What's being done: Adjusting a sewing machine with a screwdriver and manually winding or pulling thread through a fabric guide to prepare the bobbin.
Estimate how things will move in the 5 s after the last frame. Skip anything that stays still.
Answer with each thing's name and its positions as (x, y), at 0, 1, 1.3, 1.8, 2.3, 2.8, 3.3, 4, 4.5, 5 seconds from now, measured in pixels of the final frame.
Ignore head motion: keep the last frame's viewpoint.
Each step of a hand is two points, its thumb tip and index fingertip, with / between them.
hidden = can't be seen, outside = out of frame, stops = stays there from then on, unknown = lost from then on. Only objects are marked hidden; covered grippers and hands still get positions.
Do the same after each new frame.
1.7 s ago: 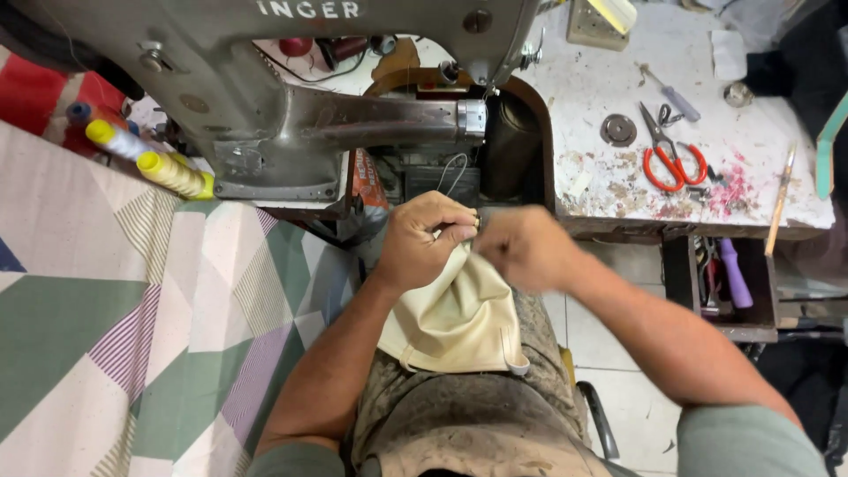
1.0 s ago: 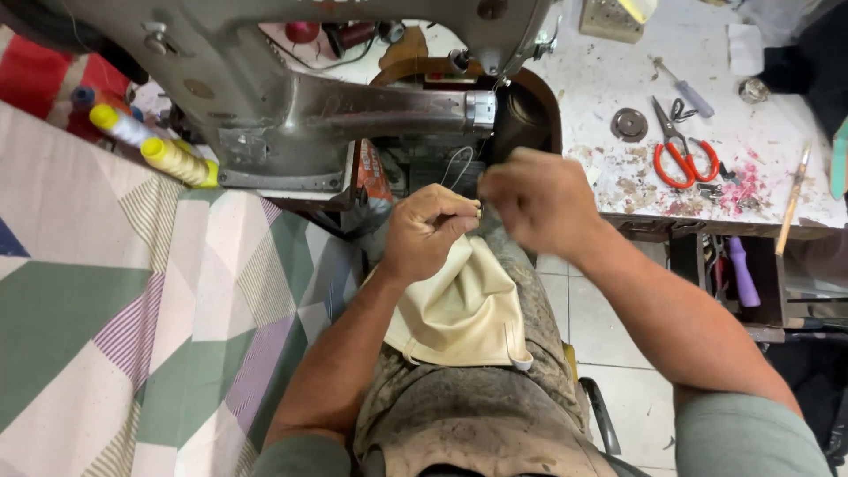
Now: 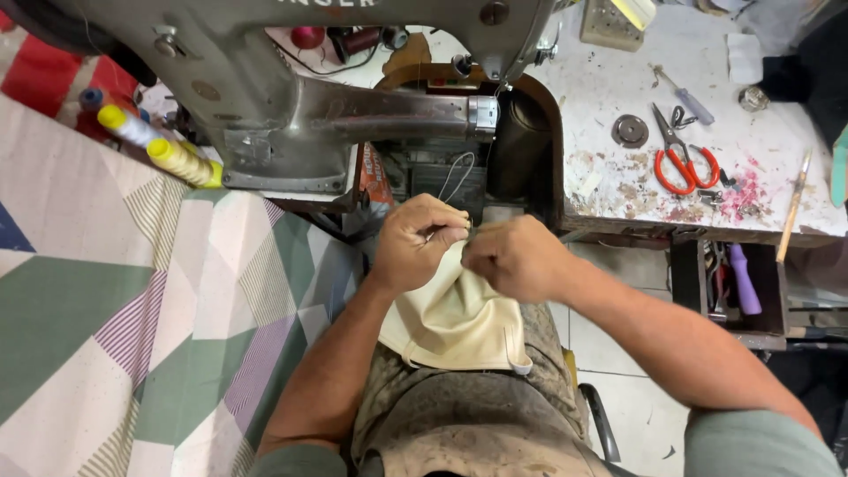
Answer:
right hand: (471, 260)/(472, 266) (482, 258)/(475, 267) (478, 247)/(472, 248) (476, 254)/(465, 267) (468, 266)/(469, 277) (475, 259)/(470, 271) (478, 268)/(471, 274) (479, 213)/(492, 224) (469, 260)/(456, 265) (475, 254)/(465, 258)

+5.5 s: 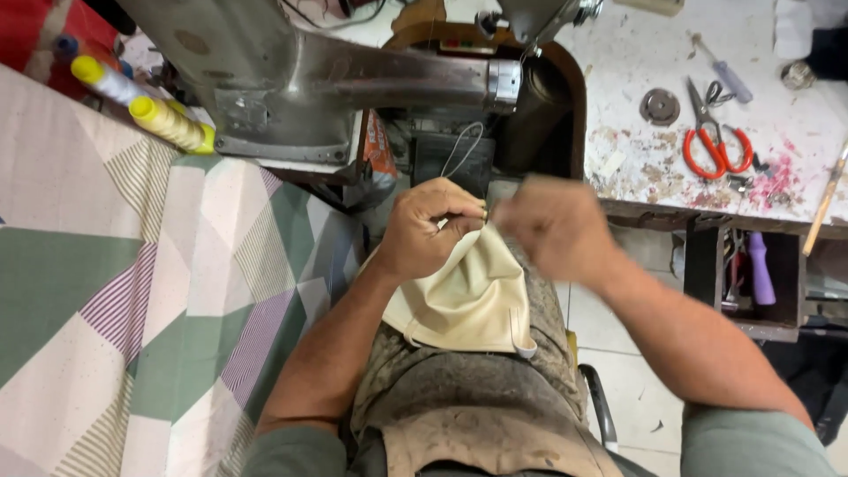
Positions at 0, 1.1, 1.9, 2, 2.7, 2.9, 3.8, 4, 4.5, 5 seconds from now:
small metal bobbin: (484, 215) (473, 216) (480, 216) (481, 215) (467, 212) (457, 214) (476, 217) (475, 215) (476, 214) (467, 209)
left hand: (486, 216)/(482, 212) (474, 217)/(472, 214) (481, 217)/(479, 214) (483, 219)/(480, 215) (470, 216)/(465, 212) (458, 214)/(455, 211) (475, 220)/(472, 218) (475, 215)/(474, 212) (479, 214)/(477, 208) (468, 210)/(465, 207)
right hand: (506, 222)/(505, 235) (474, 253)/(471, 261) (504, 221)/(493, 230) (494, 221)/(484, 227) (475, 212)/(471, 225) (460, 259)/(453, 263) (489, 199)/(483, 204) (500, 225)/(496, 234) (487, 239)/(481, 249) (465, 252)/(461, 257)

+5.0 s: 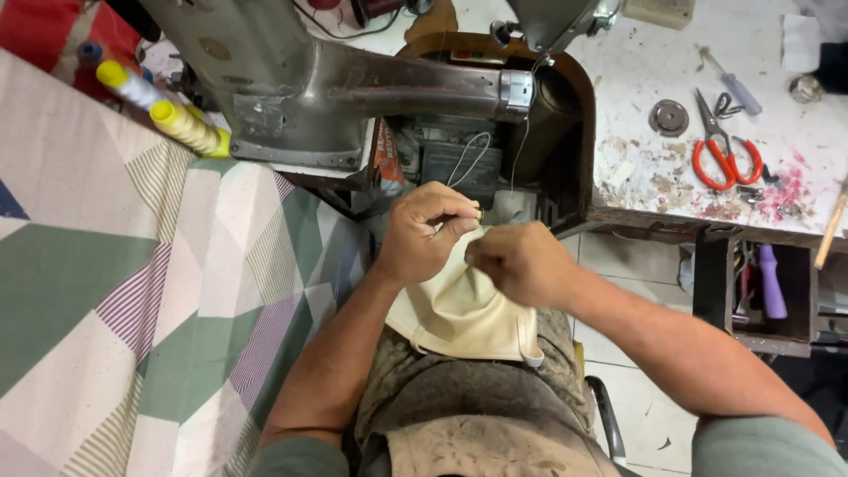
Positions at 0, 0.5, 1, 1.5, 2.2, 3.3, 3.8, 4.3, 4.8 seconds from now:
small metal bobbin: (478, 216) (488, 224) (486, 220) (489, 219) (486, 218) (491, 215) (483, 206) (502, 263) (493, 266)
white sewing thread: (521, 148) (531, 139) (530, 150) (524, 153) (534, 119) (542, 131) (538, 126) (517, 162) (518, 144)
left hand: (479, 217)/(476, 214) (489, 225)/(484, 221) (488, 222)/(484, 216) (491, 218)/(490, 216) (485, 220)/(483, 217) (492, 216)/(487, 213) (482, 206)/(479, 204) (504, 267)/(506, 258) (493, 269)/(494, 265)
right hand: (475, 258)/(471, 263) (497, 189)/(491, 197) (493, 233)/(486, 245) (503, 249)/(492, 253) (496, 173)/(490, 188) (493, 208)/(487, 217) (489, 211)/(491, 215) (510, 102)/(522, 91) (516, 161)/(515, 166)

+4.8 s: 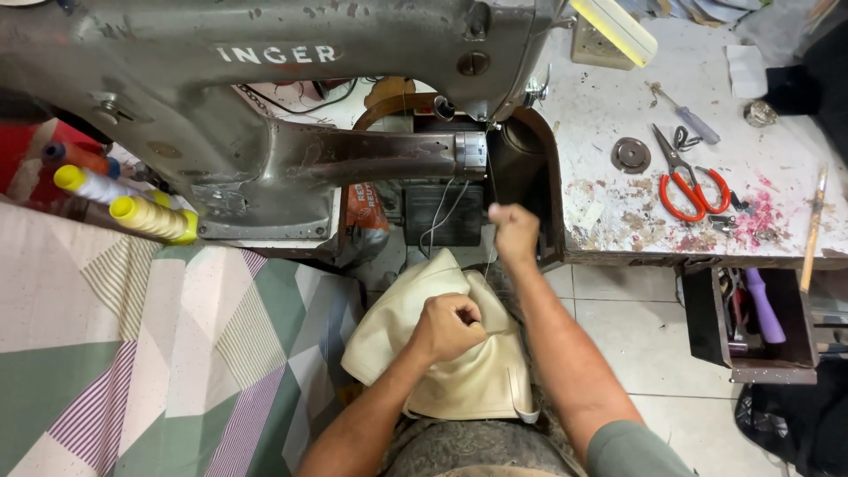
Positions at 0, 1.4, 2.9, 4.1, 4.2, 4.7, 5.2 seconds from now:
small metal bobbin: (477, 322) (467, 306) (459, 288) (457, 295) (458, 295) (453, 299) (477, 283)
white sewing thread: (492, 192) (493, 130) (491, 181) (493, 173) (493, 148) (494, 167) (486, 196)
left hand: (477, 325)/(478, 321) (463, 311)/(466, 307) (459, 296)/(458, 283) (456, 302)/(454, 291) (458, 302)/(457, 289) (455, 306)/(453, 293) (478, 290)/(475, 276)
right hand: (492, 208)/(491, 213) (497, 154)/(496, 132) (497, 231)/(497, 235) (498, 222)/(498, 212) (504, 177)/(503, 166) (505, 196)/(504, 198) (479, 308)/(473, 235)

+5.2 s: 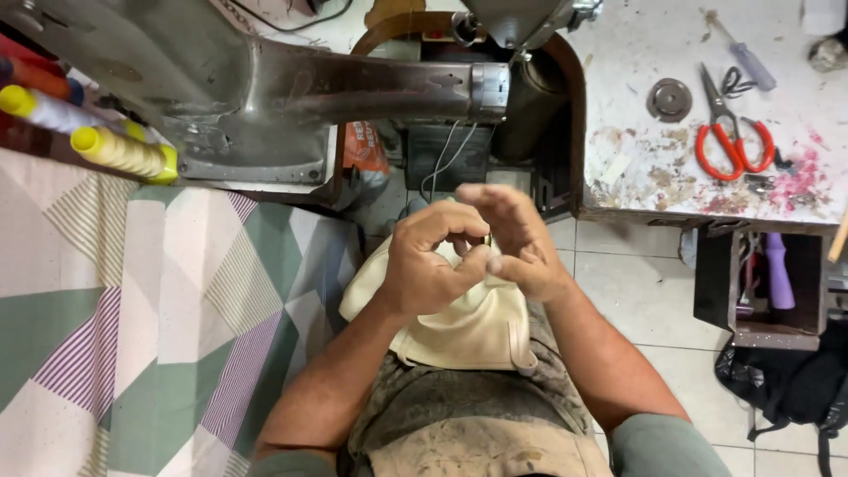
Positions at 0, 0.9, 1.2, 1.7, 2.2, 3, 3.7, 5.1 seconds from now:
small metal bobbin: (486, 240) (480, 224) (487, 219) (480, 225) (477, 235) (473, 241) (476, 235) (474, 228)
left hand: (487, 248)/(485, 232) (481, 224)/(478, 220) (486, 223)/(486, 218) (484, 225)/(480, 221) (476, 234)/(474, 232) (475, 239)/(474, 235) (475, 236)/(472, 232) (473, 228)/(471, 227)
right hand: (486, 266)/(484, 185) (480, 241)/(485, 251) (497, 201)/(505, 214) (487, 248)/(480, 257) (474, 265)/(472, 272) (477, 272)/(466, 281) (480, 277)/(473, 285) (475, 268)/(471, 275)

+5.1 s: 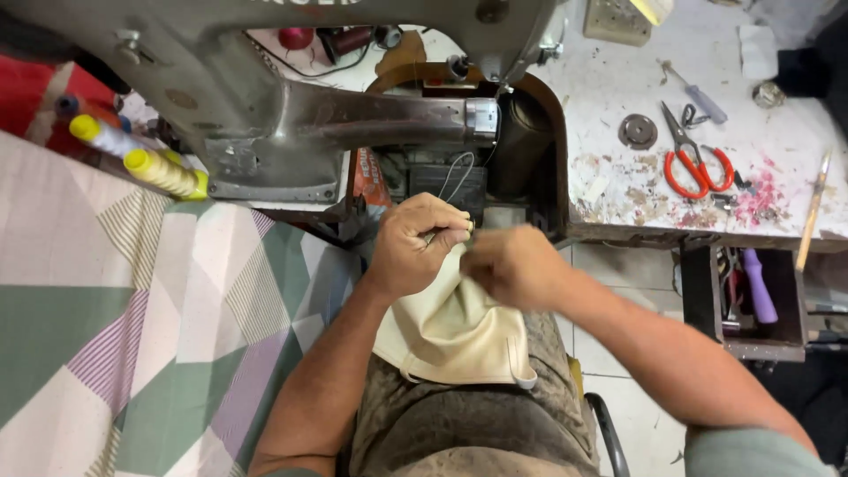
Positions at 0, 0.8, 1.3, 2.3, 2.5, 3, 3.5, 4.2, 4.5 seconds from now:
white sewing thread: hidden hidden hidden (481, 162) hidden hidden hidden (500, 166) (500, 174)
right hand: (472, 270)/(469, 274) (489, 230)/(487, 237) (488, 220)/(484, 227) (469, 219)/(463, 225) (468, 255)/(457, 264) (452, 273)/(451, 280) (455, 274)/(449, 279) (470, 277)/(465, 281) (473, 276)/(465, 282)

